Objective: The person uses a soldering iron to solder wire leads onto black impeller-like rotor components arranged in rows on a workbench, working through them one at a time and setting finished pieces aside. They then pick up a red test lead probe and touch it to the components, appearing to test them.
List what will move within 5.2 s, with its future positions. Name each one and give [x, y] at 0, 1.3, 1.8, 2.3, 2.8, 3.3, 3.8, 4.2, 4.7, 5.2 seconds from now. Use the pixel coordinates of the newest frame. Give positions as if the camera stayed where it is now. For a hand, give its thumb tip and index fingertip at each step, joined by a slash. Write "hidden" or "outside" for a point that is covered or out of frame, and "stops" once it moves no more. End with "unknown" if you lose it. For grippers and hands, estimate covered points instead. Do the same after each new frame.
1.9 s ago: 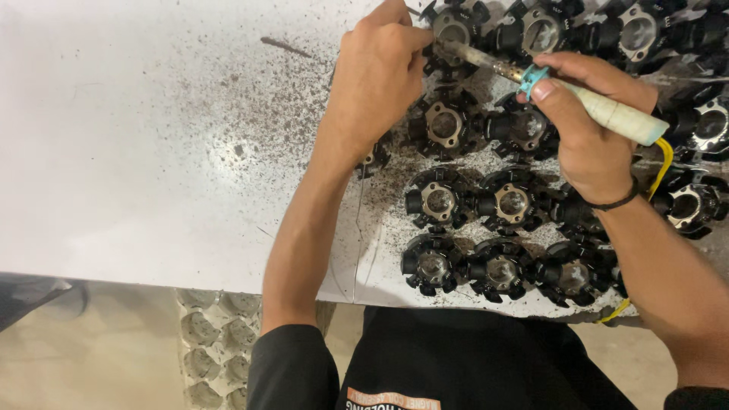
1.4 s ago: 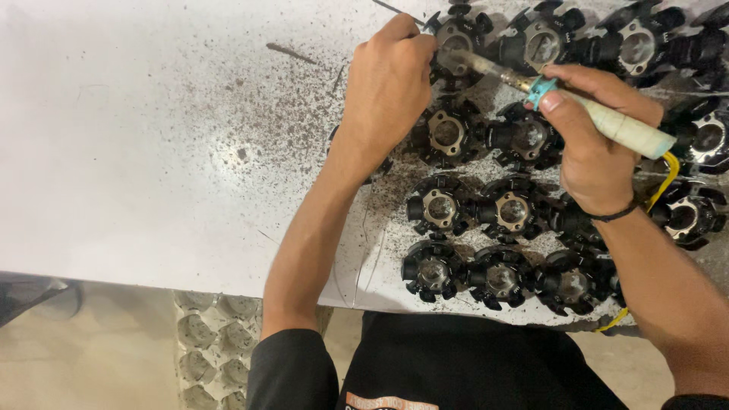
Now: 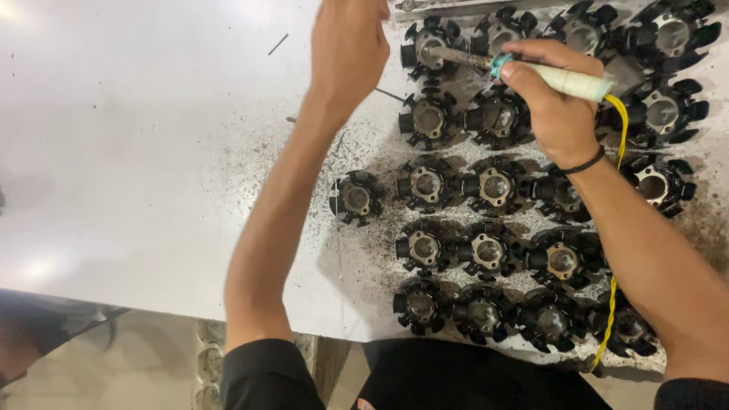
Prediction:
soldering iron with yellow cord: [524, 71] [512, 70] [517, 64] [523, 63] [602, 67] [594, 76] [592, 77] [596, 74] [630, 64] [587, 162]
thin solder wire: [337, 182] [346, 193] [351, 193] [349, 208] [371, 194] [382, 203] [394, 197] [399, 196] [401, 201] [387, 253]
left hand: [379, 16]/[389, 10] [400, 47]/[407, 43] [404, 46]/[407, 43] [408, 36]/[406, 39] [467, 21]/[477, 15] [470, 37]/[476, 35] [470, 38]/[477, 35] [475, 37]/[477, 36] [474, 36]/[475, 34] [462, 118]/[471, 114]
right hand: [509, 69]/[506, 53] [497, 67]/[494, 50] [501, 64]/[501, 46] [516, 54]/[517, 37] [592, 67]/[593, 48] [582, 77]/[581, 59] [580, 78]/[578, 62] [584, 76]/[584, 59] [619, 68]/[622, 45] [571, 160]/[575, 139]

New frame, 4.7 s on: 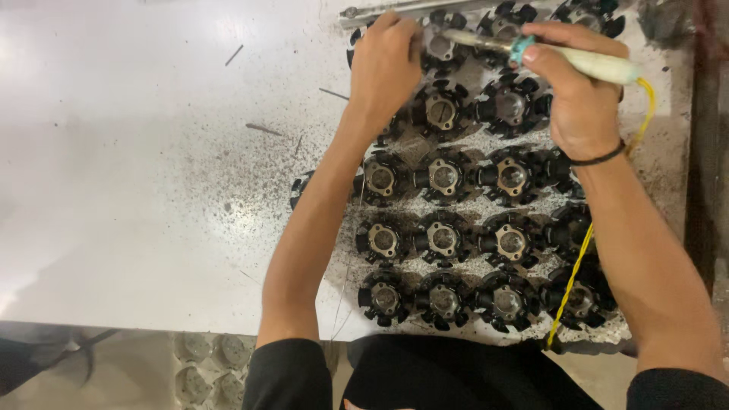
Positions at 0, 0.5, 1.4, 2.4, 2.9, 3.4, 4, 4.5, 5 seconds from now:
soldering iron with yellow cord: [542, 55] [523, 148] [523, 150] [545, 141] [527, 225] [529, 220] [525, 221] [527, 223] [522, 229]
thin solder wire: [362, 199] [351, 250] hidden hidden hidden hidden hidden hidden hidden
left hand: [414, 41]/[414, 39] [411, 115]/[417, 111] [412, 113]/[419, 109] [411, 113]/[413, 107] [415, 182]/[421, 176] [412, 188]/[423, 181] [417, 182]/[424, 179] [419, 186]/[424, 184] [422, 180]/[423, 174]
right hand: [535, 59]/[533, 39] [509, 147]/[511, 127] [507, 148]/[506, 129] [532, 143]/[531, 126] [515, 220]/[515, 202] [517, 216]/[515, 200] [517, 218]/[515, 203] [519, 216]/[519, 202] [513, 223]/[514, 208]

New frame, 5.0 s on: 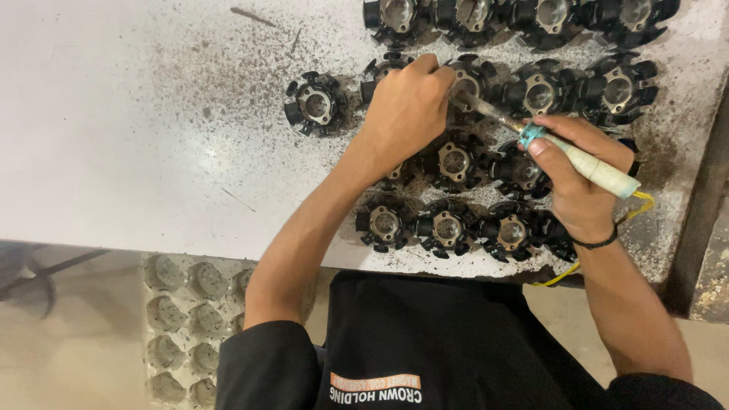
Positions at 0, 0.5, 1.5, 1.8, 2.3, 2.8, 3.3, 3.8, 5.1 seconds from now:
soldering iron with yellow cord: [551, 146] [539, 224] [535, 222] [538, 218] [552, 224] [518, 296] [517, 294] [520, 298] [580, 314]
thin solder wire: hidden hidden hidden hidden hidden [321, 276] [325, 266] [327, 263] [371, 269]
left hand: [443, 91]/[445, 83] [423, 173]/[432, 160] [426, 178]/[435, 164] [425, 174]/[434, 162] [428, 172]/[428, 161] [410, 250]/[425, 230] [419, 247]/[427, 231] [413, 245]/[428, 229] [478, 249]/[494, 235]
right hand: [542, 139]/[545, 123] [529, 220]/[530, 203] [526, 218]/[527, 201] [532, 217]/[532, 201] [556, 230]/[556, 207] [515, 296]/[515, 278] [518, 292]/[516, 272] [518, 295]/[519, 275] [582, 318]/[575, 294]

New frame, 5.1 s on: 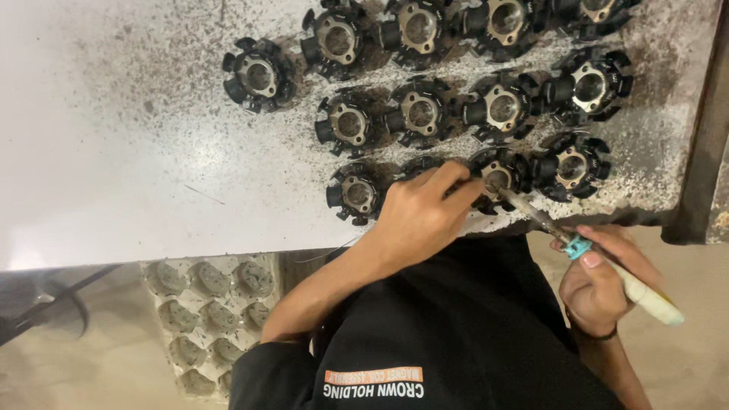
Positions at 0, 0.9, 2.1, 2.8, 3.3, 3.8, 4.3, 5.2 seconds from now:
soldering iron with yellow cord: [590, 255] [583, 259] [623, 191] [603, 181] [605, 179] [603, 180] [688, 126] [610, 84]
left hand: [466, 202]/[480, 184] [465, 202]/[477, 184] [469, 142]/[492, 113] [469, 132]/[481, 113] [467, 132]/[483, 112] [465, 131]/[480, 111] [464, 122]/[489, 98] [464, 30]/[481, 16]
right hand: [593, 258]/[583, 234] [581, 263]/[574, 239] [621, 193]/[624, 169] [595, 176]/[593, 154] [598, 178]/[595, 153] [601, 181]/[598, 156] [673, 122]/[671, 97] [607, 72]/[602, 54]

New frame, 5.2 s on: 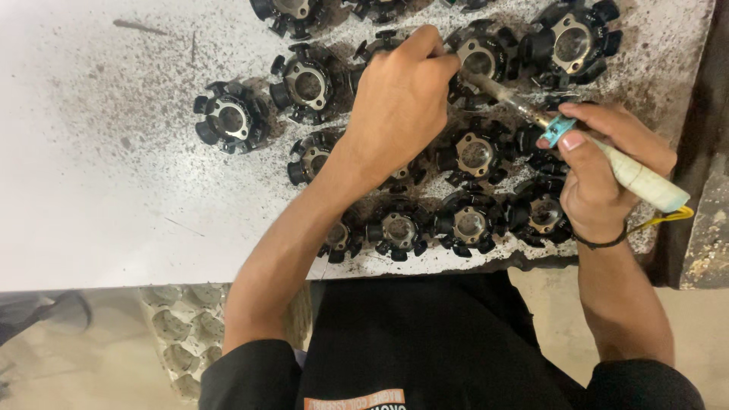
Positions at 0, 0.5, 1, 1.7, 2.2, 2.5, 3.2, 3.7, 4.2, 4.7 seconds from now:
soldering iron with yellow cord: [579, 142] [582, 142] [582, 143] [600, 17] [589, 22] [588, 23] [593, 14] [595, 17] [595, 15] [596, 10]
thin solder wire: hidden hidden hidden hidden [328, 193] [329, 194] [343, 163] [344, 160] [340, 167] [340, 174]
right hand: [574, 132]/[573, 110] [576, 137]/[589, 115] [575, 139]/[580, 119] [593, 7]/outside [576, 15]/outside [577, 15]/outside [592, 6]/outside [587, 7]/outside [587, 9]/outside [589, 3]/outside

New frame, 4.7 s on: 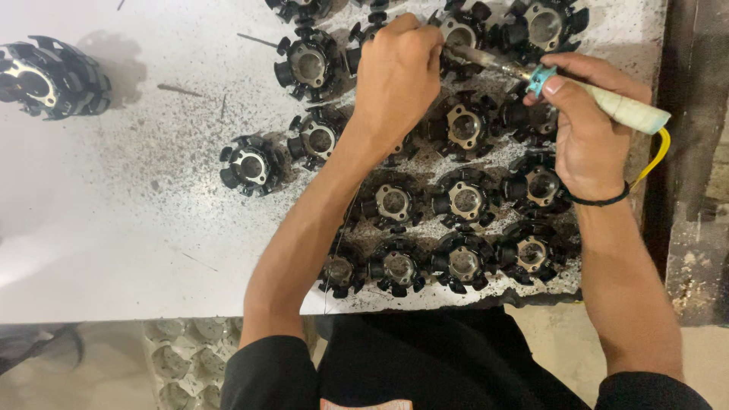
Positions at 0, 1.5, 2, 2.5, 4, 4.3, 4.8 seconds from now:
soldering iron with yellow cord: [562, 88] [577, 86] [576, 77] [575, 69] outside outside outside
thin solder wire: [346, 216] hidden [273, 228] [273, 243] hidden [327, 148] [333, 152]
stack of black rotor components: hidden [239, 72] [277, 33] [232, 61] [106, 117] stops
left hand: [434, 45]/[437, 42] [341, 21]/[351, 11] [304, 71]/[276, 36] [283, 88]/[237, 71] unknown
right hand: [556, 83]/[553, 66] [578, 73]/[572, 59] [574, 70]/[569, 59] [574, 63]/[569, 51] outside outside outside

